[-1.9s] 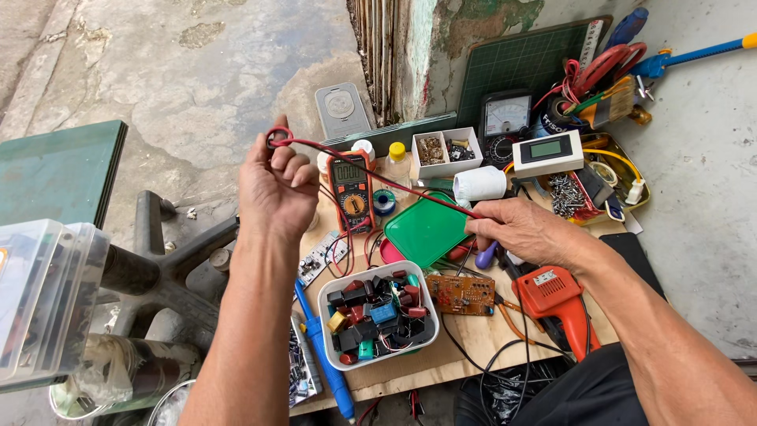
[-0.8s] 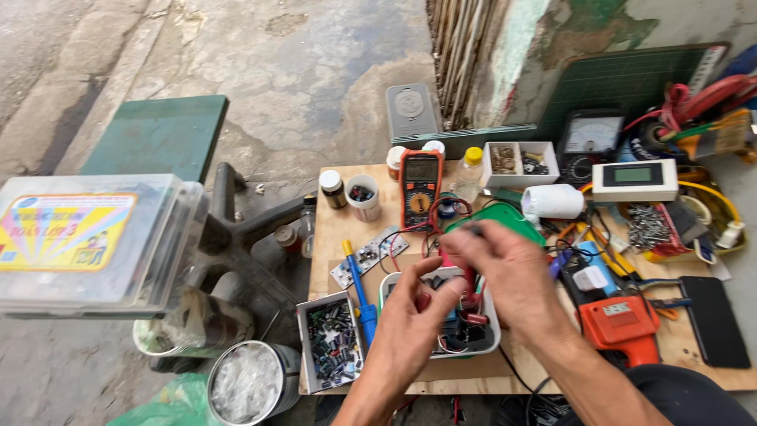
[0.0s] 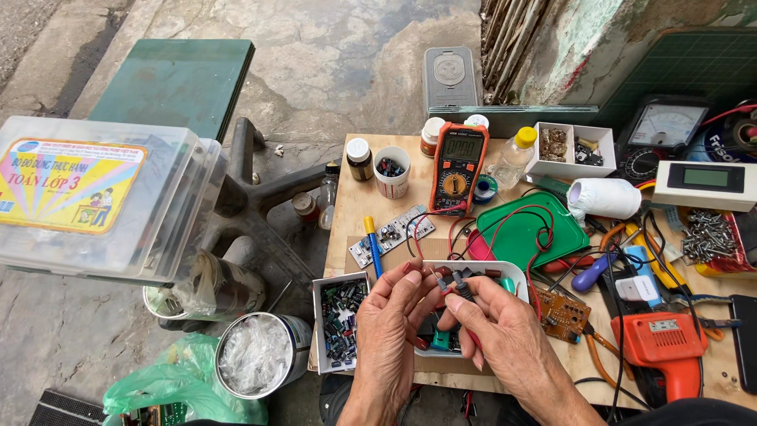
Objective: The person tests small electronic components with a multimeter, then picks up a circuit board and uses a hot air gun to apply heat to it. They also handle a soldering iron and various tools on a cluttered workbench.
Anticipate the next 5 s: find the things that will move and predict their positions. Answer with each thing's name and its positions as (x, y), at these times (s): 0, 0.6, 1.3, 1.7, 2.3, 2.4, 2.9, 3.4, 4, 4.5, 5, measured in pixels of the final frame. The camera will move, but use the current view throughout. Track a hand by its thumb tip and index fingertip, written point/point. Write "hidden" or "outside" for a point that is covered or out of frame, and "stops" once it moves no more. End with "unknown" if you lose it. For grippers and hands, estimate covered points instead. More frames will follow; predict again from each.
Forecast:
red multimeter probe with lead: (462, 319) (461, 320) (459, 324) (456, 318) (457, 318) (456, 321) (443, 306) hidden hidden hidden hidden
black multimeter probe with lead: (467, 295) (465, 296) (462, 297) (457, 300) (459, 297) (472, 283) (455, 292) stops
small reddish-brown film capacitor: (413, 267) (415, 266) (415, 269) (412, 268) (413, 266) (412, 267) (421, 272) (427, 278) stops
left hand: (414, 274)/(419, 262) (420, 276)/(423, 259) (419, 277)/(420, 267) (420, 276)/(418, 267) (421, 277)/(420, 262) (420, 277)/(419, 260) (430, 284)/(429, 266) (437, 288)/(438, 272) (441, 290)/(440, 274) stops
right hand: (452, 299)/(440, 301) (451, 302)/(438, 300) (450, 305)/(437, 300) (445, 313)/(439, 304) (450, 307)/(436, 301) (464, 293)/(452, 277) (453, 294)/(439, 283) (450, 297)/(443, 292) (446, 298)/(444, 297) stops

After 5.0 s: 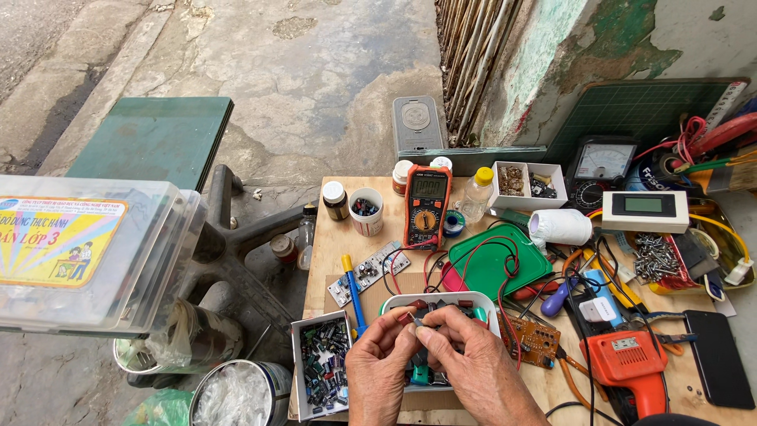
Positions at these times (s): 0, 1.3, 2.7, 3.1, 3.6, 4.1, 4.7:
red multimeter probe with lead: hidden hidden hidden hidden (506, 278) (419, 350) (426, 327)
black multimeter probe with lead: (426, 328) (426, 327) (426, 328) (459, 330) (513, 279) (423, 356) (432, 332)
left hand: (417, 329)/(415, 309) (416, 328)/(413, 309) (416, 329)/(413, 312) (407, 319)/(403, 309) (382, 327)/(384, 331) (390, 344)/(393, 338) (410, 384)/(404, 387)
right hand: (422, 333)/(420, 333) (424, 333)/(422, 336) (422, 334)/(422, 338) (431, 328)/(437, 309) (499, 282)/(502, 279) (419, 361)/(421, 343) (431, 338)/(415, 334)

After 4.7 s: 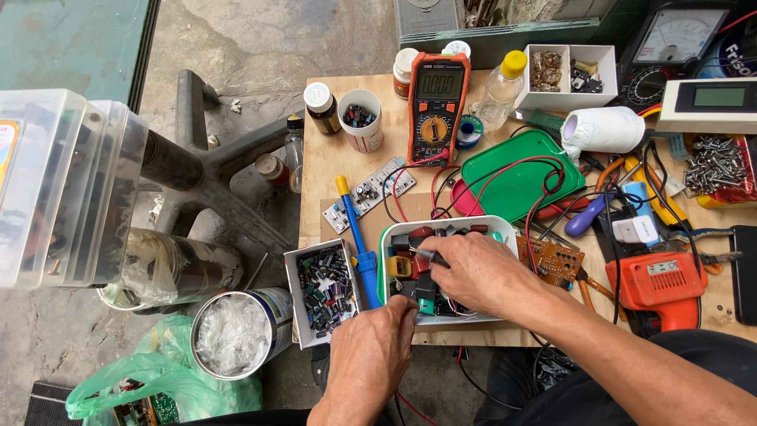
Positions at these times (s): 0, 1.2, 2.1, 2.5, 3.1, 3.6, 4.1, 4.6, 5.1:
red multimeter probe with lead: (433, 254) (447, 288) (495, 256) (488, 251) hidden hidden hidden hidden hidden
black multimeter probe with lead: (439, 259) (450, 292) (502, 257) (495, 251) hidden hidden hidden hidden hidden
yellow box capacitor: (400, 267) (433, 296) hidden hidden (403, 261) stops
blue box capacitor: hidden hidden (458, 256) (454, 260) (407, 298) hidden hidden hidden hidden
left hand: (414, 313)/(408, 315) (385, 282)/(382, 276) (457, 270)/(450, 242) (445, 276)/(442, 250) (412, 306)/(387, 290) (426, 257)/(426, 265) (436, 266)/(425, 242) (446, 258)/(427, 239) (453, 273)/(440, 269)
right hand: (438, 267)/(421, 261) (441, 304)/(412, 279) (498, 268)/(494, 261) (494, 263)/(501, 259) (492, 263)/(501, 252) (508, 253)/(500, 244) (513, 252)/(501, 243) (506, 254)/(497, 244) (498, 256)/(502, 241)

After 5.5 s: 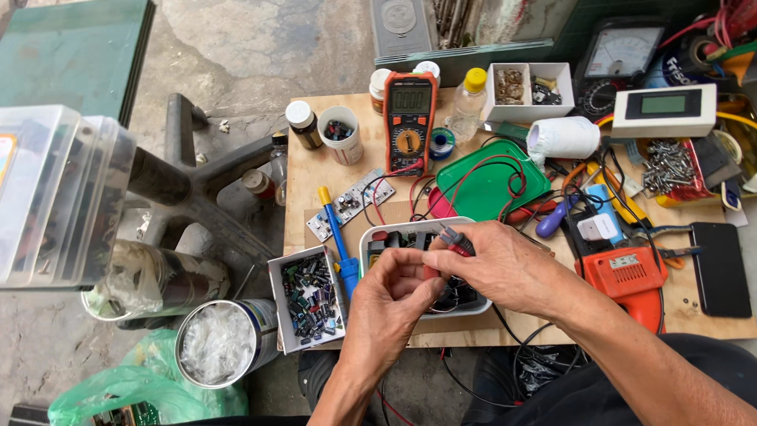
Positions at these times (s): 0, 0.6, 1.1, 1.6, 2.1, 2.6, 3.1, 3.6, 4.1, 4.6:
red multimeter probe with lead: (455, 246) (451, 241) (454, 241) (454, 241) (453, 242) (450, 243) (451, 237) (446, 236) (444, 238) (438, 239)
black multimeter probe with lead: (462, 243) (461, 238) (464, 238) (463, 238) (463, 238) (460, 239) (461, 234) (456, 235) (454, 237) (448, 238)
small red film capacitor: (431, 272) (418, 258) (421, 259) (421, 258) (421, 258) (418, 259) (418, 250) (412, 248) (409, 247) (405, 250)
left hand: (443, 281)/(435, 266) (409, 266)/(415, 248) (411, 267)/(416, 248) (411, 267)/(415, 247) (410, 268)/(416, 248) (408, 265)/(413, 245) (422, 269)/(414, 251) (418, 261)/(408, 254) (417, 260)/(407, 256) (414, 262)/(404, 260)
right hand: (425, 253)/(443, 276) (416, 253)/(425, 262) (421, 253)/(428, 266) (424, 252)/(427, 264) (425, 252)/(425, 267) (419, 254)/(424, 272) (425, 244)/(426, 257) (413, 242)/(421, 260) (418, 243)/(421, 256) (411, 245)/(418, 262)

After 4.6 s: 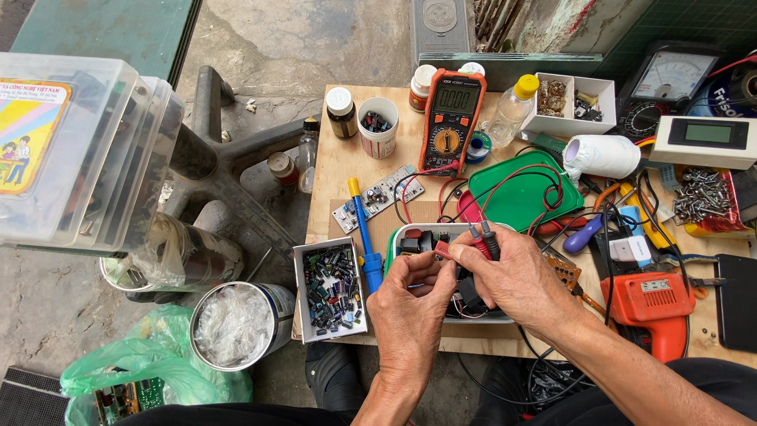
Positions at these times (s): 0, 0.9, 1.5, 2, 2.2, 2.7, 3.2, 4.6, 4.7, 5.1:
red multimeter probe with lead: (480, 243) (468, 265) (470, 286) (463, 286) (457, 292) (460, 296) stops
black multimeter probe with lead: (491, 243) (470, 249) (460, 254) (456, 256) (476, 240) (482, 271) stops
small red film capacitor: (444, 250) (411, 230) (414, 232) (409, 232) (404, 231) (422, 238) stops
left hand: (453, 263)/(441, 260) (414, 240)/(415, 233) (419, 243)/(418, 232) (413, 240)/(411, 231) (410, 239)/(408, 234) (429, 248)/(427, 240) (434, 252)/(434, 244) stops
right hand: (451, 246)/(456, 264) (455, 256)/(449, 245) (442, 265)/(440, 259) (443, 263)/(433, 258) (460, 242)/(448, 226) (458, 239)/(435, 223) (458, 242)/(437, 233) stops

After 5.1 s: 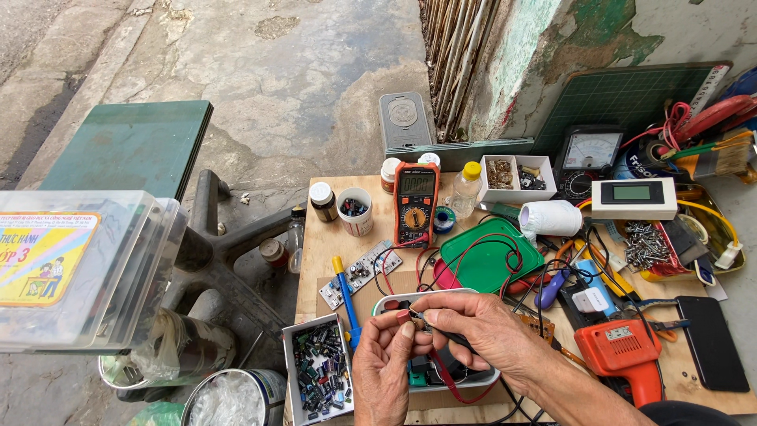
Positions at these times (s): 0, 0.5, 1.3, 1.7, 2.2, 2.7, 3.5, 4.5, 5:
red multimeter probe with lead: (441, 366) (440, 366) (441, 366) (441, 366) (442, 368) (442, 368) (441, 367) (439, 363) (465, 362)
black multimeter probe with lead: (457, 338) (455, 337) (455, 338) (456, 338) (455, 337) (456, 338) (455, 338) (455, 333) (454, 321)
left hand: (407, 325)/(409, 316) (407, 325)/(409, 316) (407, 325)/(408, 316) (407, 325)/(408, 316) (407, 325)/(408, 316) (407, 325)/(408, 316) (407, 325)/(408, 316) (405, 322)/(404, 317) (389, 329)/(395, 315)
right hand: (429, 314)/(410, 307) (429, 315)/(410, 307) (429, 314)/(410, 307) (429, 313)/(410, 308) (429, 314)/(410, 308) (429, 314)/(409, 307) (429, 314)/(409, 309) (431, 306)/(417, 300) (441, 334)/(436, 341)

